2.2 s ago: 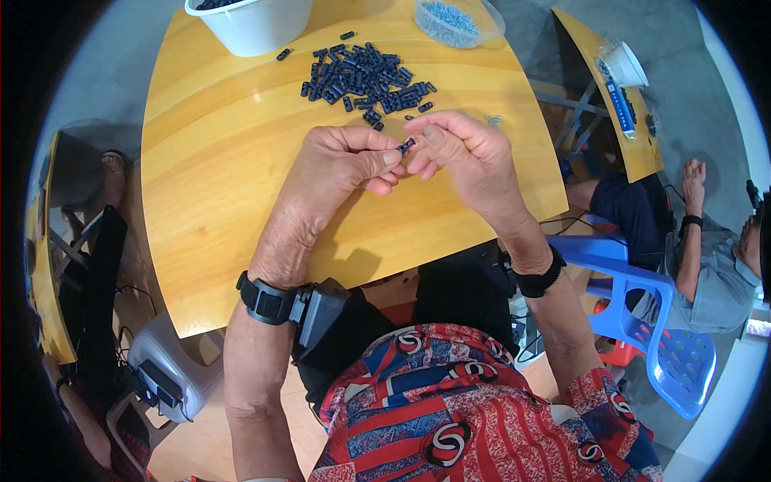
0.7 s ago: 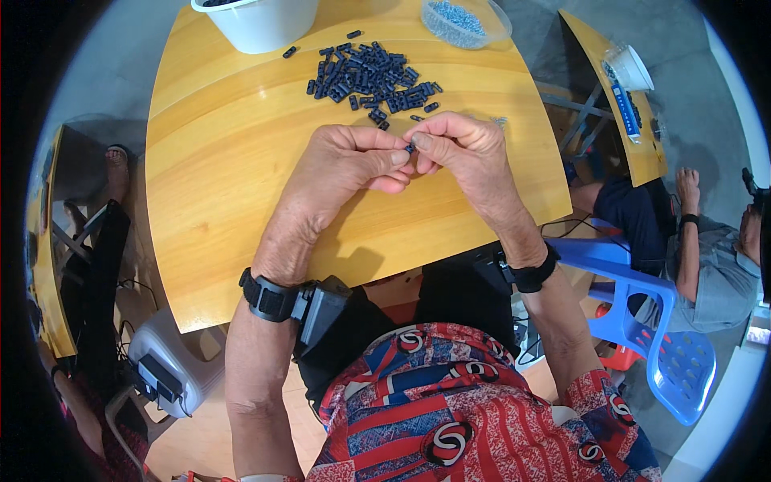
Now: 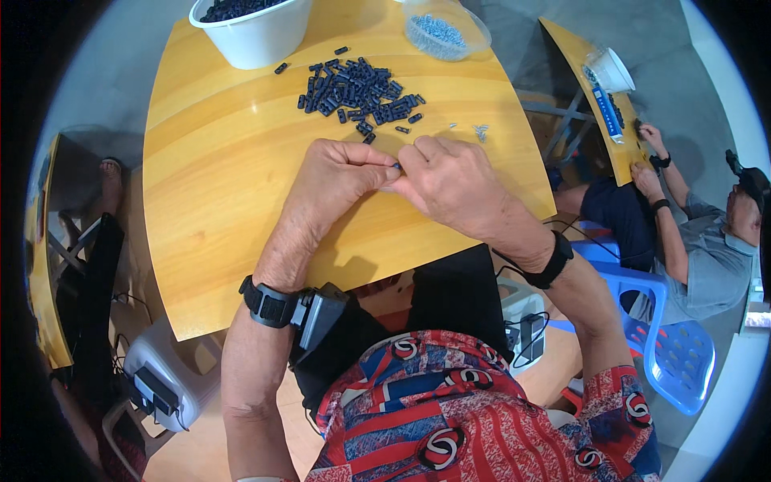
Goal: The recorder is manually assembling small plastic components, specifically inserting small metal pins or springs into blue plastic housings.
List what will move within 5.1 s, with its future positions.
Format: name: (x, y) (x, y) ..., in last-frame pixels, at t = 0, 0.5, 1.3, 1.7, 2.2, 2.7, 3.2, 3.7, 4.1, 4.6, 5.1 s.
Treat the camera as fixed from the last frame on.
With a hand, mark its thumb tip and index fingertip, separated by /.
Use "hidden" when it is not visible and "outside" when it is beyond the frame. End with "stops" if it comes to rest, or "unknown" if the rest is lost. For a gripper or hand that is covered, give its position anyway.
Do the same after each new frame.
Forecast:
dark blue plastic housing: (396, 166) (402, 168) (401, 161) (401, 164) (399, 168) (480, 154) (535, 149) (571, 147) hidden hidden hidden
left hand: (392, 173)/(394, 170) (396, 176)/(400, 175) (393, 171)/(393, 184) (394, 171)/(400, 184) (394, 173)/(400, 187) (390, 181)/(394, 194) (391, 178)/(394, 189) (396, 176)/(398, 178) (391, 165)/(397, 164) (312, 106)/(326, 104) (297, 97)/(312, 95)
right hand: (391, 192)/(417, 172) (402, 182)/(421, 175) (403, 176)/(424, 169) (407, 177)/(424, 171) (403, 195)/(423, 184) (389, 207)/(415, 187) (397, 191)/(415, 183) (569, 153)/(570, 136) (561, 154)/(561, 138) (303, 65)/(293, 61) (297, 69)/(294, 63)

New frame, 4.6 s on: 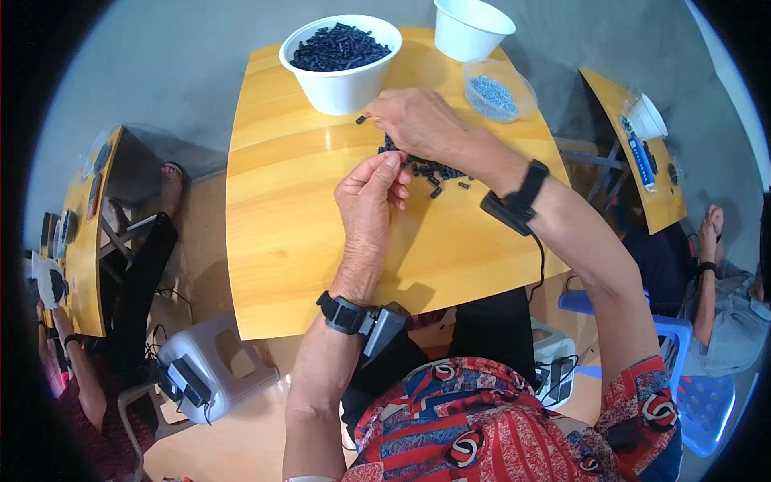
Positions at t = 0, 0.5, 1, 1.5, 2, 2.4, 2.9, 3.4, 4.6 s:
dark blue plastic housing: (361, 119) (360, 117) (459, 194) (459, 203) (460, 215) (461, 211) (465, 216) (469, 228) (463, 219)
left hand: (393, 161)/(403, 160) (380, 151)/(392, 150) (444, 191)/(450, 192) (442, 198)/(447, 198) (450, 210)/(455, 209) (446, 209)/(452, 209) (450, 216)/(457, 213) (462, 234)/(462, 230) (457, 223)/(459, 221)
right hand: (382, 122)/(374, 117) (374, 122)/(371, 115) (458, 204)/(460, 193) (465, 209)/(472, 202) (466, 212)/(462, 205) (465, 218)/(464, 197) (474, 219)/(468, 209) (476, 230)/(476, 223) (473, 199)/(474, 197)

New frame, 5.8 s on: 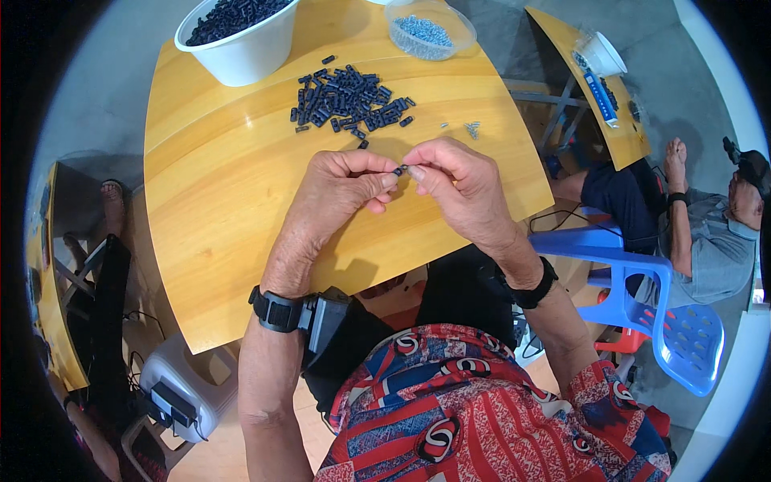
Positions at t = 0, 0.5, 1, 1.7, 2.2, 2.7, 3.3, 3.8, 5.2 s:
small metal spring: (443, 125) (443, 125) (443, 125) (443, 125) (434, 154) (414, 174) (407, 179) hidden hidden
right hand: (416, 173)/(413, 167) (413, 174)/(410, 171) (422, 160)/(423, 153) (464, 127)/(463, 119) (439, 154)/(441, 150) (424, 171)/(414, 172) (414, 178)/(406, 161) (412, 181)/(401, 164) (419, 188)/(409, 178)

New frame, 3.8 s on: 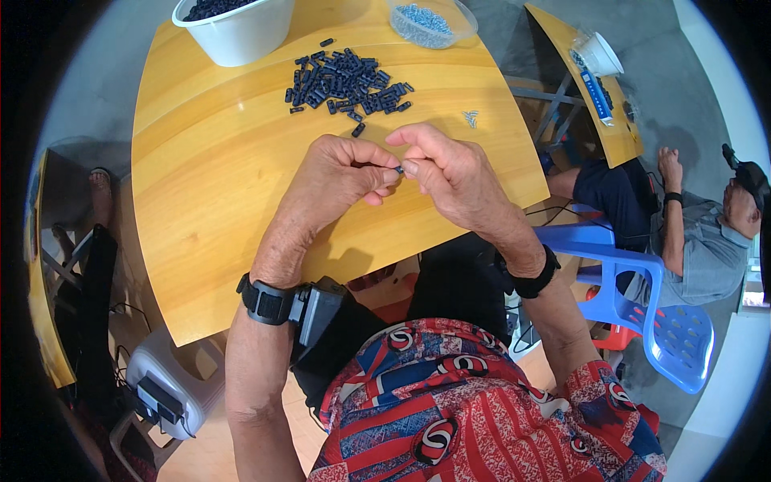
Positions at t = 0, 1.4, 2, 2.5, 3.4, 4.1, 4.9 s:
dark blue plastic housing: (399, 170) (392, 160) (391, 159) (395, 162) (412, 206) (411, 203) (399, 163)
dark blue plastic housing: (404, 106) (404, 106) (404, 106) (405, 109) (398, 123) stops
right hand: (410, 165)/(399, 148) (417, 173)/(407, 162) (417, 145)/(412, 141) (415, 117)/(412, 105) (402, 128)/(398, 125) (397, 129)/(392, 117) (420, 94)/(421, 87)

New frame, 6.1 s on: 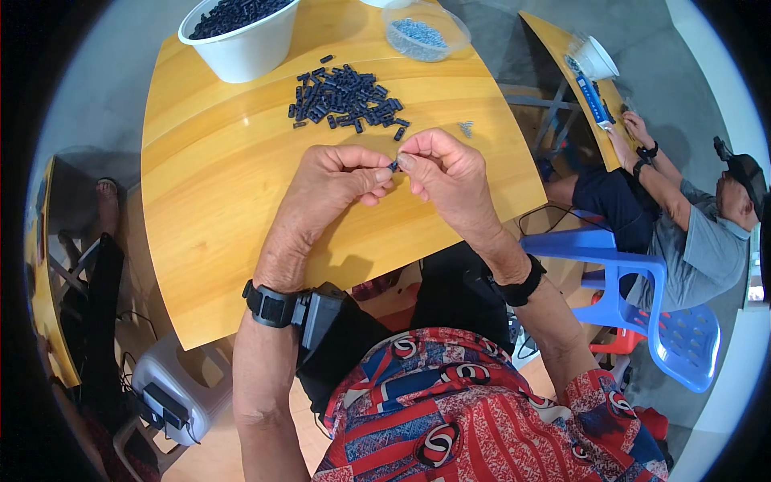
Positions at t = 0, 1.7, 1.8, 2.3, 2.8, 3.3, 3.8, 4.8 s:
right hand: (401, 163)/(401, 159) (396, 158)/(396, 156) (395, 159)/(396, 157) (386, 157)/(388, 161) (396, 157)/(394, 156) (401, 178)/(402, 155) (391, 187)/(408, 179) (393, 190)/(400, 166)

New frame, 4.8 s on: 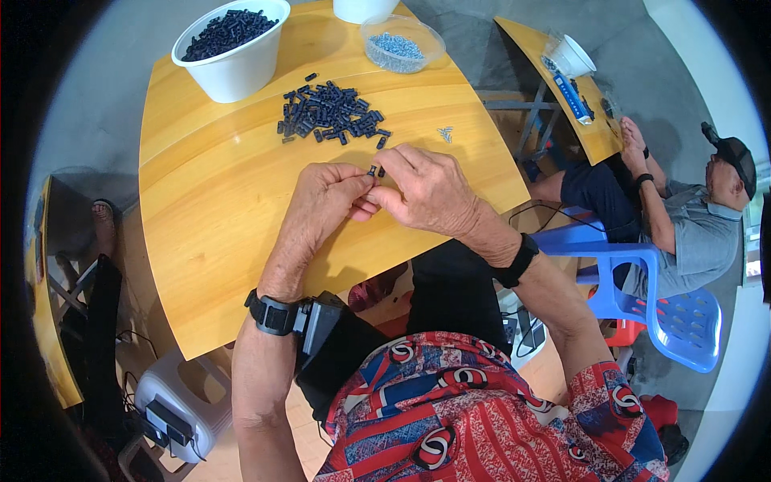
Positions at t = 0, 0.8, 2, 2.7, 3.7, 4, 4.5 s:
dark blue plastic housing: (372, 172) (374, 184) (377, 188) (534, 148) hidden hidden hidden
left hand: (369, 180)/(377, 194) (372, 189)/(381, 199) (377, 195)/(380, 204) (356, 182)/(362, 184) (347, 169)/(351, 163) (348, 172)/(352, 165) (359, 175)/(365, 169)
right hand: (378, 196)/(383, 173) (378, 195)/(389, 187) (381, 209)/(398, 204) (534, 156)/(534, 143) (501, 153)/(496, 141) (459, 135)/(456, 130) (445, 138)/(442, 136)

